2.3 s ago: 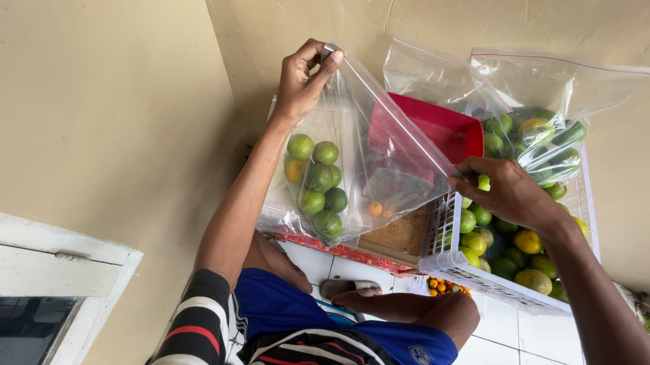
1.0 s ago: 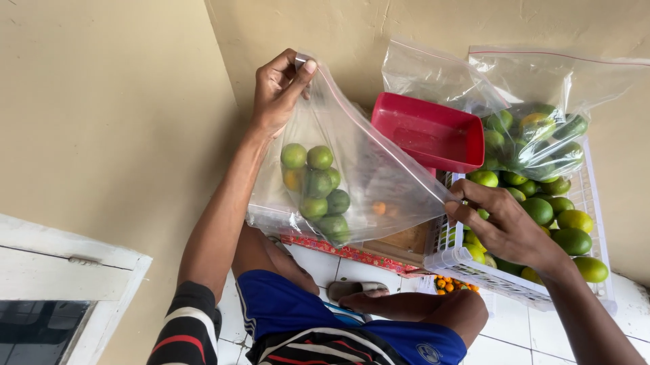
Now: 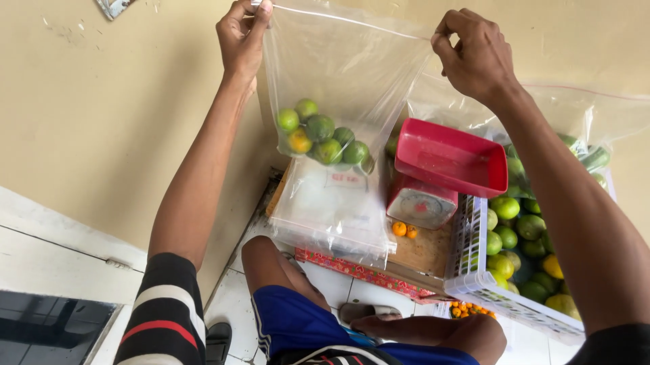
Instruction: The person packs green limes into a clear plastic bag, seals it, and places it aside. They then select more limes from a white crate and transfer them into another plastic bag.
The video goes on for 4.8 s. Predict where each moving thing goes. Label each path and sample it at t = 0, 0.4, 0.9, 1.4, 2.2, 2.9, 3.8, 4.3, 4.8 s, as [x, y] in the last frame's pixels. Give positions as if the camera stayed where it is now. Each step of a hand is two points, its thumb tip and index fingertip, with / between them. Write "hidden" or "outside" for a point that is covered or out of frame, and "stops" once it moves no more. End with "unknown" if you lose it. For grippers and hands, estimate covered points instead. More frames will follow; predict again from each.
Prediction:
clear zip bag of small green limes: [333, 101] [343, 100] [342, 113] [339, 157] [336, 192] stops
bright green lime: [505, 207] [505, 207] [505, 207] [505, 207] [505, 207] [505, 207] [505, 207] [505, 200] [534, 245]
dark green lime: hidden hidden hidden [599, 263] [599, 263] [599, 263] [568, 233] [553, 257] [553, 257]
left hand: [267, 2]/[266, 20] [282, 40]/[282, 41] [274, 61]/[276, 65] [263, 132]/[268, 132] [284, 220]/[268, 207] [281, 223]/[269, 211] [535, 234]/[541, 227] [508, 220]/[498, 197] [521, 256]/[529, 235]
right hand: [440, 34]/[443, 49] [432, 48]/[438, 57] [422, 75]/[426, 80] [406, 213]/[404, 211] [388, 265]/[383, 262] [371, 262]/[374, 242] [545, 247]/[574, 223] [538, 254]/[543, 245] [543, 230]/[566, 213]

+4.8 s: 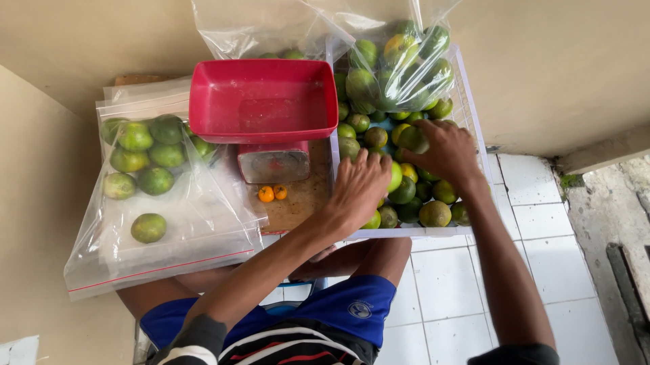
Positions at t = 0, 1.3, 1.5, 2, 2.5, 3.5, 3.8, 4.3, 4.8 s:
bright green lime: [390, 176] [356, 203] stops
small yellowish lime: hidden [402, 134] [402, 134] [402, 134] [402, 134] [402, 134] [405, 141] [411, 155] [419, 173]
left hand: [381, 193]/[381, 169] [384, 158]/[377, 161] [386, 146]/[369, 146] [414, 142]/[386, 142] [380, 206]/[395, 181] [377, 148]/[375, 128] [367, 135]/[359, 126] [364, 125]/[360, 123] [384, 124]/[359, 134]
right hand: [397, 155]/[416, 127] [426, 207]/[432, 180] [423, 190]/[433, 175] [440, 118]/[454, 97] [427, 124]/[453, 104] [422, 145]/[430, 129] [393, 141]/[396, 136] [385, 142]/[381, 127] [412, 193]/[412, 162]

